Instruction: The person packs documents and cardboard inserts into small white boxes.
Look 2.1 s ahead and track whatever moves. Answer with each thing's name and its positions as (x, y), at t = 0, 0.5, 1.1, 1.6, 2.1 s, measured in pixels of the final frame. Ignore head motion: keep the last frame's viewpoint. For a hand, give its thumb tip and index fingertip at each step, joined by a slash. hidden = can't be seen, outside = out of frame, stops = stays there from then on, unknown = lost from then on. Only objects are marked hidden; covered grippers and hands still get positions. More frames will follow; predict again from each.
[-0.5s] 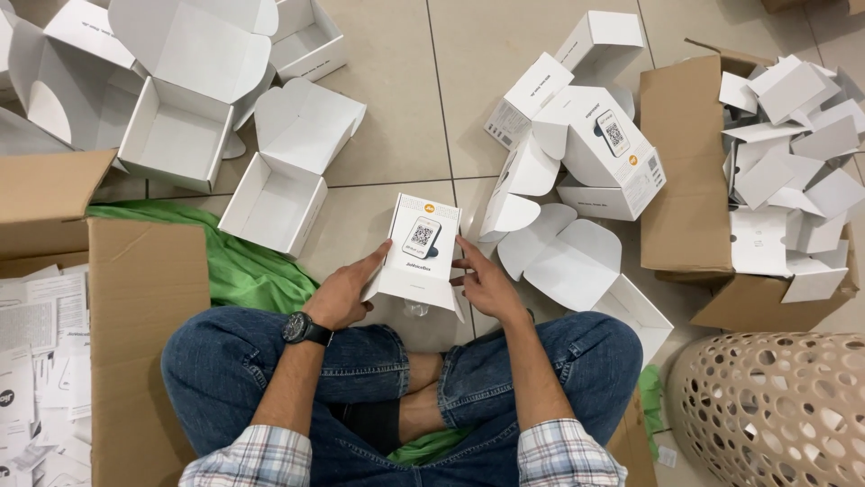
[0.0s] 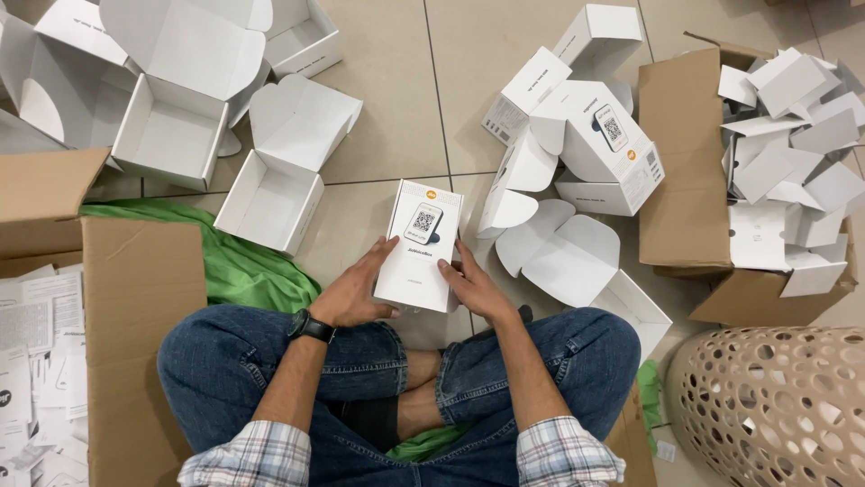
left hand: (396, 310)/(394, 237) (403, 303)/(395, 227) (377, 265)/(384, 222) (374, 259)/(378, 224) (377, 243)/(368, 214)
right hand: (442, 262)/(455, 240) (443, 249)/(453, 231) (498, 242)/(456, 229) (496, 238)/(451, 238) (438, 266)/(452, 221)

